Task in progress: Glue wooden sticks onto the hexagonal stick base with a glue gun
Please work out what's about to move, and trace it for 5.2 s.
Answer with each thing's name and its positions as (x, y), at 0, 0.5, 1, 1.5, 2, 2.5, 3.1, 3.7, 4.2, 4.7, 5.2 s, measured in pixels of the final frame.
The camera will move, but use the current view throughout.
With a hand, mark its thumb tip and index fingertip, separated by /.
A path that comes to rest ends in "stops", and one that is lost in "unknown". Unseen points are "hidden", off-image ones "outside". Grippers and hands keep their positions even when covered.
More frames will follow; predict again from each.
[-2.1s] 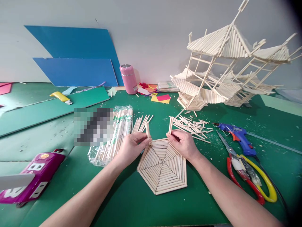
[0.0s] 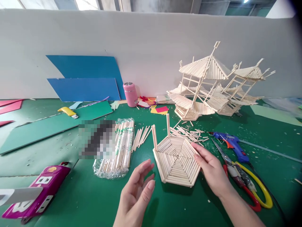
hexagonal wooden stick base with two posts: (176, 159) (193, 150) (200, 150) (208, 152) (197, 156) (194, 154) (181, 145) (158, 129) (165, 135) (174, 159) (171, 158)
left hand: (153, 178)/(151, 162) (166, 172)/(165, 159) (175, 174)/(174, 162) (180, 178)/(181, 169) (170, 160)/(168, 154) (173, 164)/(166, 148) (179, 146)/(186, 146) (164, 131)/(166, 130) (166, 140)/(170, 138) (164, 151)/(168, 155) (147, 138)/(154, 142)
right hand: (194, 154)/(191, 144) (196, 135)/(190, 128) (193, 132)/(187, 127) (193, 134)/(185, 127) (187, 137)/(180, 131) (185, 136)/(179, 129) (178, 128)/(172, 127) (183, 128)/(179, 126) (187, 128)/(183, 124) (181, 142)/(177, 131) (186, 157)/(182, 147)

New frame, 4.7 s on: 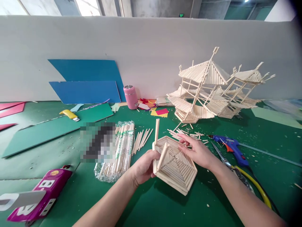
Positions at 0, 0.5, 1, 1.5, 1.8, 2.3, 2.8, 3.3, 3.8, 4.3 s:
hexagonal wooden stick base with two posts: (174, 163) (171, 162) (165, 174) (165, 173) stops
left hand: (163, 156)/(167, 159) (147, 142)/(154, 146) (154, 157)/(155, 148) (159, 149)/(159, 153) (158, 150)/(160, 153) (158, 150)/(160, 154) (159, 149)/(162, 148) (159, 148)/(161, 151) stops
right hand: (180, 146)/(176, 135) (185, 161)/(182, 150) (190, 174)/(188, 172) (176, 151)/(174, 148) (176, 151)/(174, 152) (175, 151)/(173, 152) (177, 151)/(175, 149) (177, 151)/(174, 151) stops

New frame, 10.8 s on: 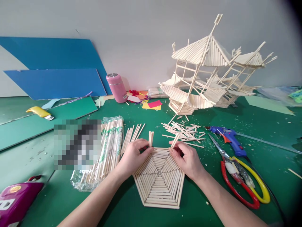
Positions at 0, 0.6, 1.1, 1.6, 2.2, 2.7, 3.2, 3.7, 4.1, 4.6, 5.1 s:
hexagonal wooden stick base with two posts: (159, 175) (159, 175) (158, 177) (160, 178) (172, 169) (178, 175) (176, 172) (153, 134) (153, 133) (159, 136) (156, 139)
left hand: (153, 147)/(153, 150) (144, 180)/(143, 164) (142, 179)/(143, 165) (157, 176)/(160, 179) (119, 169)/(113, 188) (145, 155)/(147, 169) (156, 159)/(158, 162) (153, 136)/(151, 129) (158, 137)/(153, 135) (155, 150)/(143, 132) (152, 145)/(152, 147)
right hand: (173, 149)/(170, 145) (181, 167)/(179, 162) (181, 165)/(178, 160) (181, 164)/(177, 157) (191, 150)/(186, 146) (185, 143)/(179, 141) (170, 131)/(166, 129) (171, 148)/(169, 132) (172, 142)/(169, 137) (182, 143)/(177, 139) (179, 145)/(174, 142)

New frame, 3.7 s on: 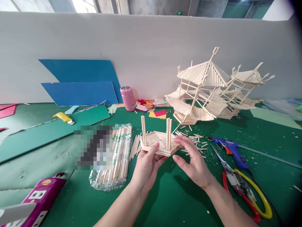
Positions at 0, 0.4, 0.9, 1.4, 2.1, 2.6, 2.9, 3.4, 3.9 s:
hexagonal wooden stick base with two posts: (160, 143) (160, 141) (165, 145) (163, 147) (164, 149) (162, 156) (162, 156) (164, 156) (163, 160)
left hand: (160, 144)/(159, 138) (165, 146)/(160, 143) (162, 157)/(152, 140) (160, 152)/(160, 153) (158, 154)/(159, 158) (155, 168)/(159, 169) (156, 170)/(159, 164) (163, 175)/(166, 172) (166, 181)/(168, 178)
right hand: (175, 155)/(174, 142) (176, 151)/(174, 146) (185, 152)/(180, 148) (182, 154)/(178, 150) (181, 147)/(178, 144) (176, 165)/(178, 162) (177, 164)/(176, 158) (170, 174)/(167, 161) (164, 171)/(165, 182)

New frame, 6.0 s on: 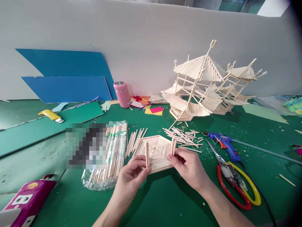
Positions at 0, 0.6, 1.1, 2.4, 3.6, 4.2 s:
left hand: (151, 169)/(151, 167) (151, 174)/(153, 173) (146, 178)/(148, 171) (150, 171)/(154, 176) (150, 177)/(150, 172) (173, 171)/(175, 162)
right hand: (170, 156)/(169, 161) (170, 164)/(169, 167) (168, 170)/(167, 174) (170, 166)/(169, 171) stops

